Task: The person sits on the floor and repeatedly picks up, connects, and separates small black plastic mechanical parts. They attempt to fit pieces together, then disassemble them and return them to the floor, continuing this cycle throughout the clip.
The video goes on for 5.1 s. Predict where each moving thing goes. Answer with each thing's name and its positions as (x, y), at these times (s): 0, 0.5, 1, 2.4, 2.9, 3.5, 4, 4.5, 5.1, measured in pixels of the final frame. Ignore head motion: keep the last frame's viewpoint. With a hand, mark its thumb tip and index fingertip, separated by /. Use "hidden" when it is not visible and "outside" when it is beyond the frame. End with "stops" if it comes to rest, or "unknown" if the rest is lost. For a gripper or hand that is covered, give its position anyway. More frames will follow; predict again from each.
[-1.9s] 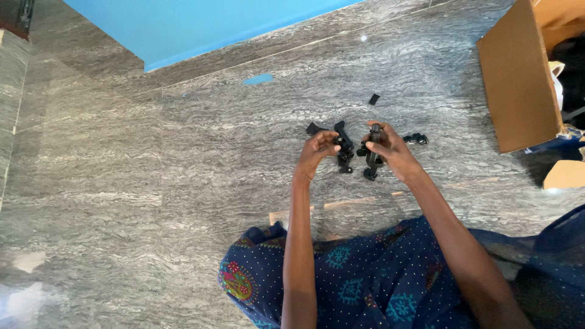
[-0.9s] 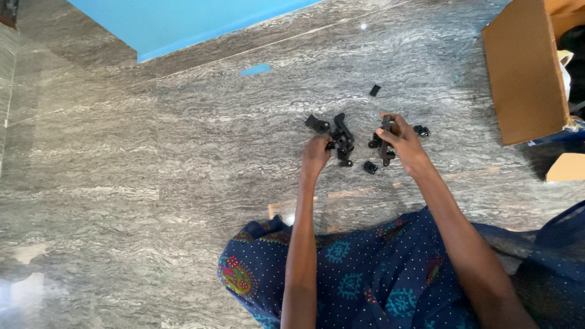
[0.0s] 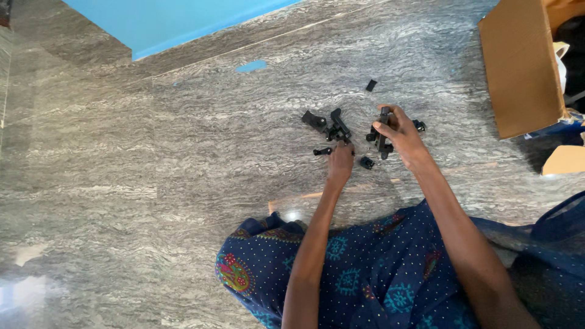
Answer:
black phone clamp mount: (383, 133) (384, 126) (386, 126) (390, 124) (388, 125) (386, 137) (388, 137) (386, 139) (362, 140)
black pronged mount adapter: (348, 148) (357, 134) (352, 131) (327, 156) stops
short black link with nut: (343, 162) (343, 162) (343, 162) (350, 162) (356, 134) (357, 130) (360, 130) (345, 126) (334, 120)
left hand: (350, 152)/(352, 150) (352, 135)/(354, 126) (358, 146)/(355, 123) (349, 157)/(352, 153) (356, 144)/(358, 123) (358, 141)/(360, 121) (361, 142)/(358, 121) (351, 132)/(342, 115) (340, 129)/(332, 112)
right hand: (372, 124)/(377, 109) (379, 117)/(381, 98) (379, 121)/(384, 94) (382, 116)/(389, 92) (382, 118)/(387, 95) (367, 134)/(371, 109) (369, 138)/(370, 128) (373, 134)/(375, 121) (351, 147)/(351, 134)

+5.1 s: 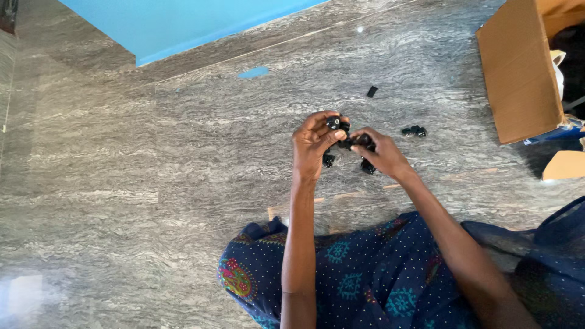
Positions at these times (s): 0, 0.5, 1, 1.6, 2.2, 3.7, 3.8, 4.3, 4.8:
black phone clamp mount: (364, 143) (384, 141) (398, 134) (393, 135) (377, 131) (390, 129) stops
short black link with nut: (336, 123) (350, 128) (369, 137) (368, 134) (354, 132) (363, 160) (362, 161) (355, 166) (349, 171)
black cube-shaped adapter: (367, 167) (367, 167) (367, 167) (367, 167) (367, 167) (367, 167) (373, 166) (363, 161) (354, 156)
left hand: (342, 133)/(335, 116) (353, 138)/(348, 121) (371, 147)/(368, 129) (372, 146)/(369, 127) (354, 138)/(353, 122) (357, 165)/(359, 157) (367, 168)/(369, 159) (359, 160)/(362, 154) (381, 163)/(382, 154)
right hand: (353, 150)/(352, 138) (374, 124)/(376, 113) (400, 111)/(400, 101) (387, 119)/(396, 101) (369, 147)/(381, 96) (382, 139)/(394, 98) (382, 139)/(393, 100) (383, 136)/(388, 104) (383, 139)/(386, 107)

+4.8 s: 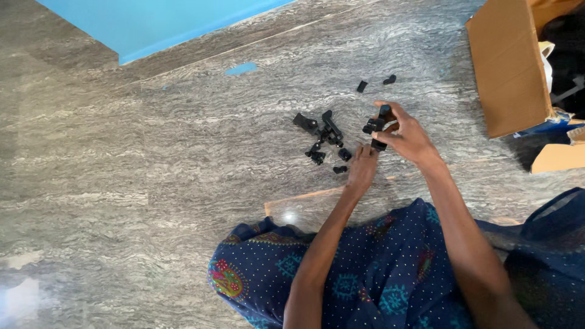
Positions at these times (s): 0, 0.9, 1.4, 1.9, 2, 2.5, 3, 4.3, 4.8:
black phone clamp mount: (380, 126) (365, 131) (360, 133) (362, 134) (359, 136) (357, 141) (368, 153) (363, 159) (363, 159)
short black link with nut: (340, 169) (340, 169) (340, 169) (340, 169) (340, 169) (340, 169) (340, 169) (349, 132) (354, 126)
short black hinge link: hidden (353, 126) (357, 126) (354, 127) (354, 128) (344, 138) (338, 142) (337, 135) (339, 132)
left hand: (375, 160)/(375, 151) (349, 134)/(352, 119) (354, 135)/(357, 119) (350, 135)/(354, 118) (352, 137)/(355, 119) (341, 140)/(343, 128) (338, 144)/(338, 135) (336, 139)/(339, 127) (337, 140)/(338, 124)
right hand: (374, 137)/(376, 105) (375, 138)/(380, 98) (372, 141)/(376, 100) (373, 141)/(377, 100) (370, 140)/(373, 100) (365, 144)/(365, 116) (375, 156)/(377, 141) (351, 142)/(351, 136) (360, 135)/(359, 121)

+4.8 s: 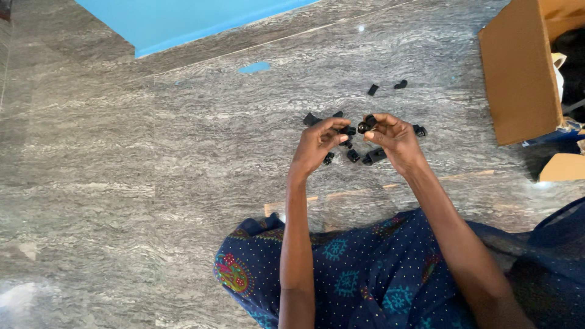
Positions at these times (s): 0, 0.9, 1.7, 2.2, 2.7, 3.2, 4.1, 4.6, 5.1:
short black link with nut: (367, 123) (360, 127) (356, 129) (361, 127) (370, 126) (456, 86) hidden hidden hidden
short black hinge link: (348, 131) (345, 127) (348, 128) (350, 127) (348, 124) (352, 125) (370, 133) (420, 110) hidden
left hand: (346, 138)/(348, 123) (344, 135)/(345, 121) (349, 136)/(350, 121) (349, 137)/(349, 117) (344, 137)/(343, 118) (348, 139)/(347, 118) (350, 137)/(348, 125) (327, 152)/(321, 147) (335, 146)/(328, 142)
right hand: (368, 135)/(369, 120) (362, 138)/(359, 119) (356, 143)/(353, 121) (364, 133)/(361, 120) (372, 129)/(368, 116) (462, 88)/(465, 81) (373, 132)/(371, 126) (430, 114)/(426, 104) (486, 82)/(477, 79)

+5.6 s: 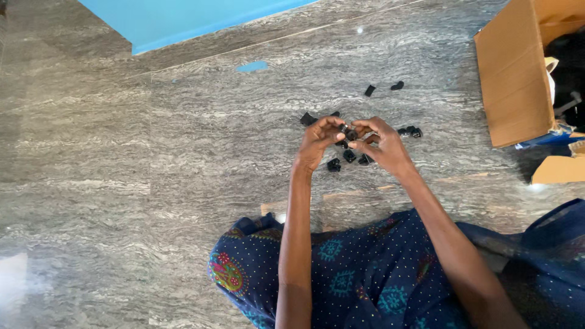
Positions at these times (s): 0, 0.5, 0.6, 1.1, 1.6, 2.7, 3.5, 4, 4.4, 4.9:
black connector with thumb screw: (349, 133) (355, 128) (355, 127) (356, 128) (361, 129) (357, 129) (362, 125) stops
left hand: (343, 135)/(341, 123) (347, 135)/(348, 121) (346, 135)/(347, 121) (349, 137)/(350, 119) (352, 140)/(352, 120) (351, 136)/(353, 118) (350, 131)/(351, 114) (360, 135)/(356, 116) (366, 139)/(365, 113) (358, 135)/(358, 117)
right hand: (351, 145)/(353, 125) (363, 140)/(360, 122) (368, 137)/(363, 120) (369, 139)/(364, 122) (373, 137)/(372, 121) (366, 143)/(360, 123) (367, 144)/(368, 112) (369, 136)/(370, 123) (373, 136)/(375, 121) (371, 137)/(369, 118)

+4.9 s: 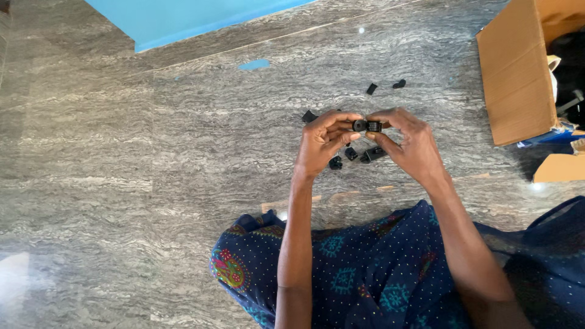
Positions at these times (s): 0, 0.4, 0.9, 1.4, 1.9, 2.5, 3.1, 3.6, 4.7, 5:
black connector with thumb screw: (367, 126) (368, 127) (374, 123) (373, 127) (373, 129) (368, 127) (381, 120) (382, 121) (354, 176) (352, 181)
black extension arm link: hidden hidden (343, 137) (339, 133) (332, 142) (342, 123) (365, 122) (364, 121) (353, 112) (357, 113)
left hand: (357, 135)/(357, 117) (350, 143)/(349, 124) (344, 170)/(344, 159) (342, 152)/(352, 139) (335, 152)/(330, 148) (331, 123)/(341, 118) (353, 128)/(356, 122) (354, 130)/(358, 121) (343, 130)/(343, 115) (347, 131)/(346, 118)
right hand: (370, 137)/(369, 119) (367, 137)/(370, 122) (372, 134)/(374, 118) (373, 138)/(372, 122) (373, 140)/(372, 124) (370, 137)/(370, 122) (374, 129)/(379, 117) (375, 132)/(380, 118) (355, 176)/(356, 168) (359, 136)/(358, 127)

